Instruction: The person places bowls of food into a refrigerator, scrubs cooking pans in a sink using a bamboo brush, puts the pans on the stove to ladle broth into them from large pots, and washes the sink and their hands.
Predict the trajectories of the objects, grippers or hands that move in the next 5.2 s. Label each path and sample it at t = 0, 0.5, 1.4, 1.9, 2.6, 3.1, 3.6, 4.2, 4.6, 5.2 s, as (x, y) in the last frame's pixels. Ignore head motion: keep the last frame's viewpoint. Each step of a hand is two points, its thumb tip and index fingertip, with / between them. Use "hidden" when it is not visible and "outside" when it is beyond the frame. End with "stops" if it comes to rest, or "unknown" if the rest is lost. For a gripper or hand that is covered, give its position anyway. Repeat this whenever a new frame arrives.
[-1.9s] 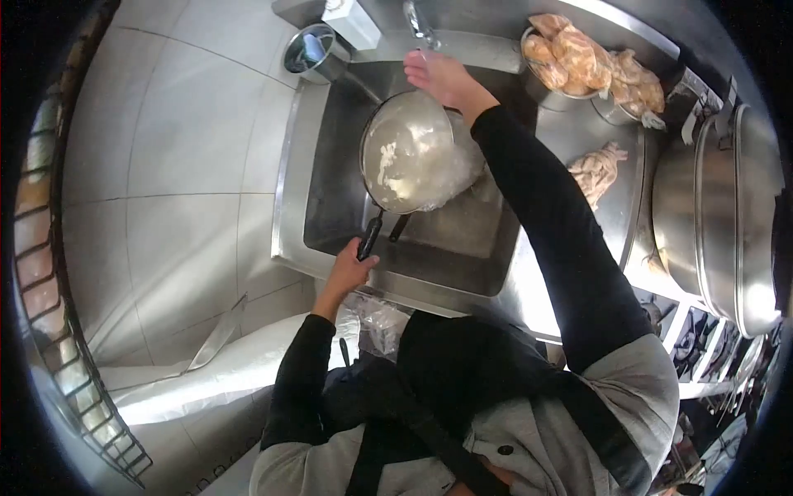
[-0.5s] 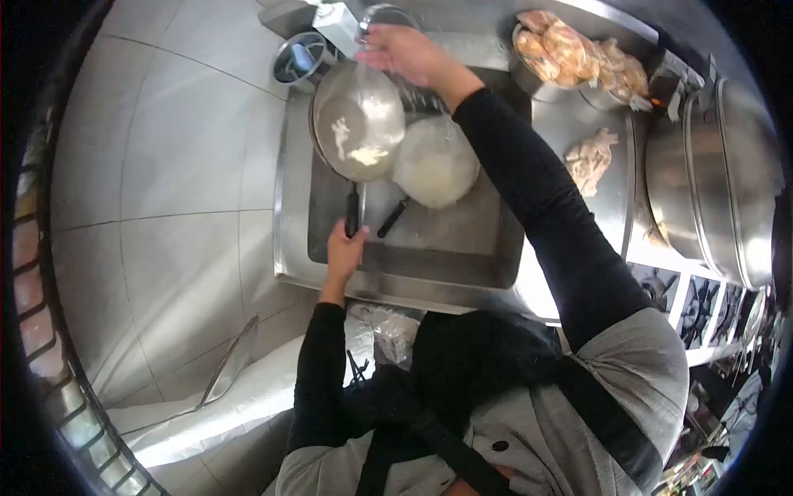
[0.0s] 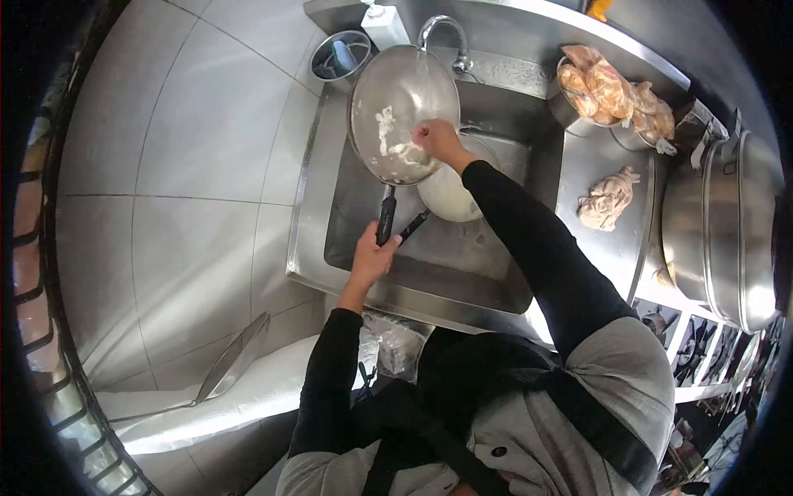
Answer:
steel wok with black handle and dark underside: (404, 115) (407, 114) (425, 118) (457, 147) (396, 143) (403, 152) (444, 155) (398, 170) (413, 182) (431, 127)
left hand: (399, 237)/(390, 236) (401, 237)/(391, 235) (408, 244)/(399, 236) (419, 260)/(413, 249) (379, 260)/(371, 250) (381, 270)/(371, 260) (421, 276)/(413, 270) (397, 274)/(388, 267) (395, 282)/(394, 271) (388, 245)/(380, 238)
right hand: (405, 148)/(407, 146) (414, 135)/(420, 134) (416, 107)/(421, 108) (408, 144)/(411, 143) (437, 167)/(439, 142) (454, 128)/(457, 127) (403, 159)/(401, 164) unknown

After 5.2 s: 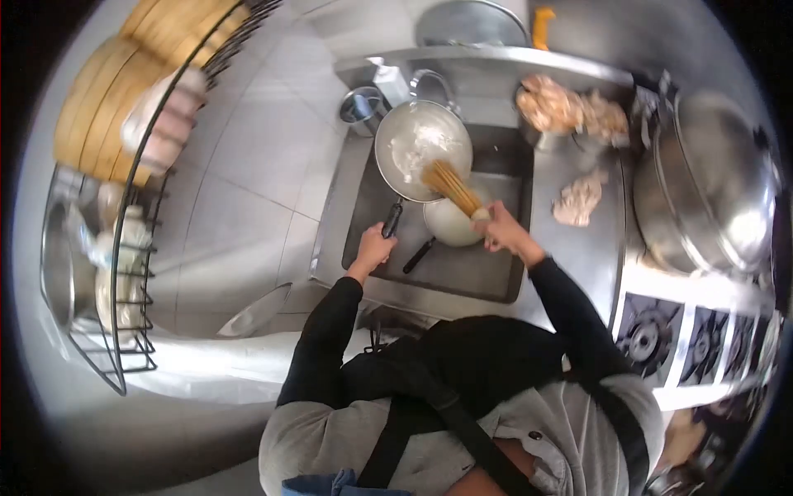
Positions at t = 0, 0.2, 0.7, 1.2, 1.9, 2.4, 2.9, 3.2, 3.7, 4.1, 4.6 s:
steel wok with black handle and dark underside: (423, 150) (434, 170) (432, 167) (435, 176) (415, 174) (412, 175) (413, 170) (410, 168) (427, 187) (437, 193) (439, 198)
bamboo wok brush: (456, 192) (450, 183) (450, 174) (446, 198) (442, 213) (427, 200) (448, 214) (457, 201) (452, 170) (442, 218) (448, 196)
left hand: (392, 241)/(386, 237) (386, 246)/(380, 238) (397, 250)/(393, 247) (392, 253)/(385, 248) (378, 251)/(372, 243) (370, 255)/(364, 247) (367, 252)/(361, 241) (371, 249)/(364, 240) (377, 255)/(372, 245) (392, 261)/(386, 253) (386, 265)/(380, 253)
right hand: (476, 220)/(486, 203) (470, 216)/(472, 201) (460, 207)/(461, 194) (471, 222)/(472, 207) (455, 242)/(455, 228) (448, 232)/(447, 223) (482, 229)/(478, 205) (487, 217)/(480, 192) (472, 213)/(476, 190) (467, 230)/(471, 220) (461, 220)/(465, 212)

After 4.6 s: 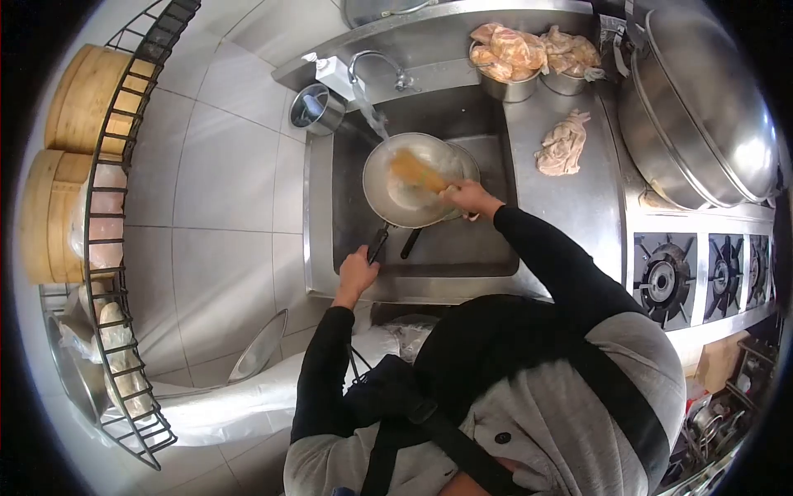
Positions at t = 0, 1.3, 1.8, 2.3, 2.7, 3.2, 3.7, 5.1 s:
steel wok with black handle and dark underside: (413, 180) (376, 159) (393, 180) (410, 180) (385, 151) (398, 153) (385, 184) (398, 179)
bamboo wok brush: (423, 175) (393, 207) (432, 150) (397, 195) (466, 146) (426, 141) (455, 121) (469, 150)
left hand: (376, 263)/(366, 253) (345, 254)/(337, 243) (355, 263)/(347, 250) (370, 257)/(364, 249) (389, 189)/(384, 196) (406, 177)/(397, 187) (384, 234)/(380, 240) (396, 260)/(394, 258)
right hand: (439, 199)/(443, 188) (432, 218)/(427, 197) (449, 186)/(444, 174) (428, 207)/(429, 190) (488, 198)/(490, 167) (475, 187)/(472, 151) (464, 151)/(473, 128) (491, 190)/(501, 166)

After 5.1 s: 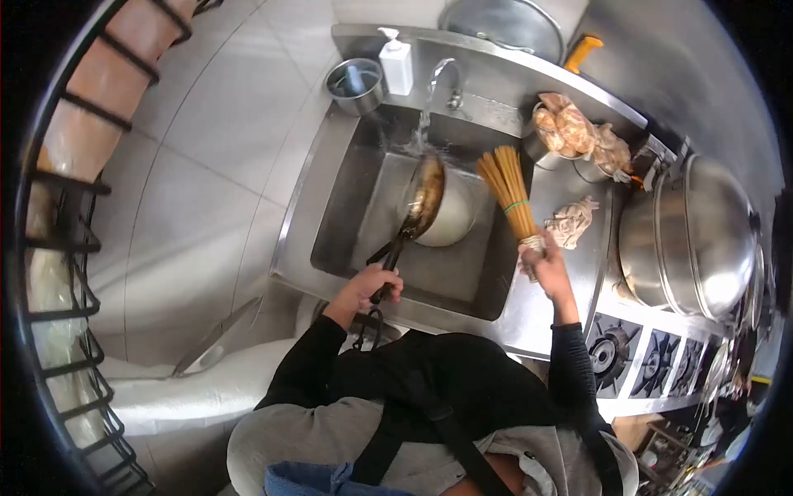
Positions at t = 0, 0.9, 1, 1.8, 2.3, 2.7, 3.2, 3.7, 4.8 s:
steel wok with black handle and dark underside: (424, 196) (455, 214) (471, 227) (508, 265) (645, 381) (673, 371) stops
steel pan with black handle and brown scorched underside: (449, 213) (449, 213) (449, 213) (449, 213) (449, 213) (449, 213) (449, 213) (449, 213) (429, 169)
bamboo wok brush: (513, 202) (513, 188) (550, 202) (614, 391) (602, 449) (594, 442) (617, 375) (567, 318) (544, 256)
left hand: (399, 278)/(397, 275) (405, 292)/(400, 292) (413, 297)/(407, 298) (441, 335)/(434, 342) (605, 397)/(603, 393) (639, 387)/(644, 376) (488, 153)/(488, 147) (416, 167)/(413, 172) (387, 242)/(376, 240)
right hand: (522, 246)/(532, 227) (527, 256)/(547, 216) (546, 276)/(572, 241) (586, 425)/(600, 417) (576, 459)/(578, 459) (565, 457)/(570, 456) (587, 411)/(598, 404) (539, 364)/(547, 360) (559, 309)/(564, 289)

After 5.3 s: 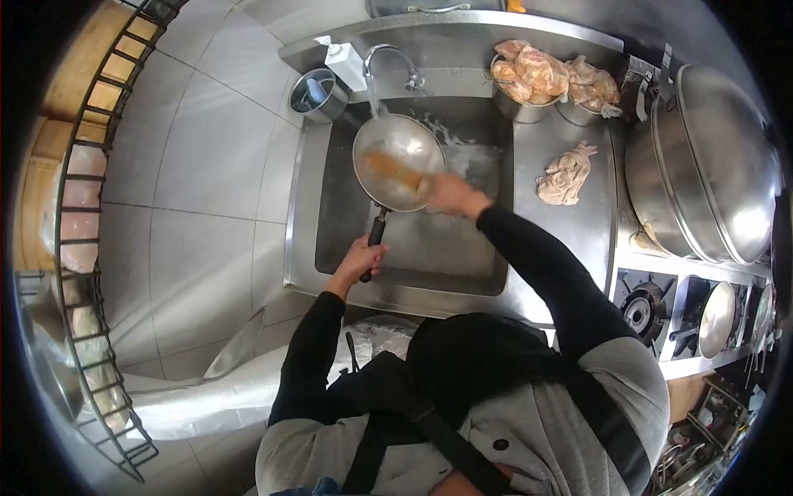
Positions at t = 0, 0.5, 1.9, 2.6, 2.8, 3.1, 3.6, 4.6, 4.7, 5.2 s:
steel pan with black handle and brown scorched underside: (399, 162) (395, 177) (383, 175) (400, 150) (412, 163) (378, 164) (395, 178) (387, 198) stops
bamboo wok brush: (399, 172) (417, 161) (423, 203) (481, 212) (519, 156) (429, 100) (400, 189) (453, 190) (438, 173) (453, 190)
left hand: (386, 249)/(378, 244) (383, 261)/(376, 257) (380, 263)/(371, 260) (355, 201)/(350, 191) (362, 237)/(353, 225) (344, 233)/(335, 225) (335, 203)/(334, 201) (315, 210)/(315, 208) stops
right hand: (427, 200)/(426, 182) (434, 202)/(436, 185) (452, 208)/(454, 203) (504, 251)/(505, 232) (537, 229)/(538, 193) (474, 173)/(482, 124) (441, 217)/(449, 186) (449, 219)/(460, 200) (447, 223)/(457, 199) (457, 216)/(467, 195)

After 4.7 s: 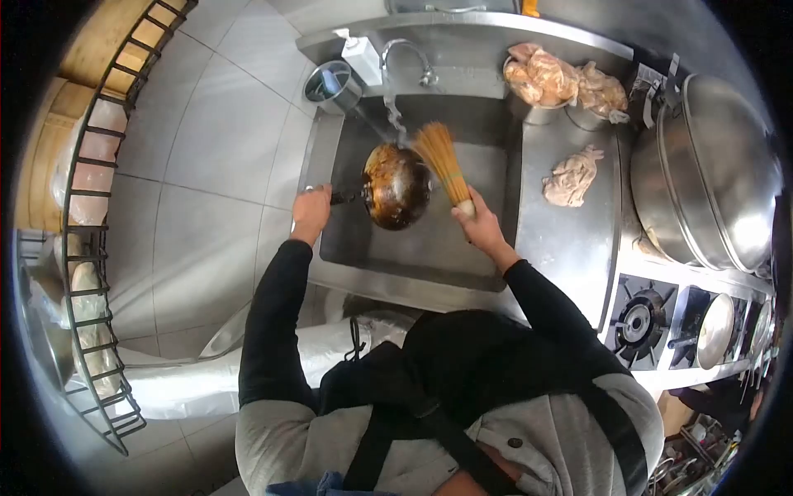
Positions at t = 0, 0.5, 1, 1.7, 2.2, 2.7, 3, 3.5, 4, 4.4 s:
steel pan with black handle and brown scorched underside: (396, 186) (399, 188) (381, 166) (385, 171) (388, 166) (403, 174) (396, 164) (400, 183) (390, 172) (393, 171)
bamboo wok brush: (447, 167) (461, 185) (456, 159) (466, 180) (441, 168) (462, 174) (419, 175) (473, 173) (420, 199) (434, 195)
left hand: (323, 198)/(324, 196) (324, 194)/(326, 191) (322, 233)/(320, 223) (342, 237)/(332, 229) (359, 229)/(347, 217) (358, 229)/(349, 216) (337, 212)/(337, 205) (331, 198)/(334, 192) (329, 215)/(329, 203) (345, 217)/(340, 207)
right hand: (454, 216)/(465, 194) (464, 211)/(475, 191) (465, 203)/(473, 186) (464, 206)/(477, 184) (461, 219)/(473, 189) (464, 213)/(478, 189) (451, 224)/(460, 189) (464, 205)/(480, 183) (450, 242)/(461, 211) (455, 231)/(468, 210)

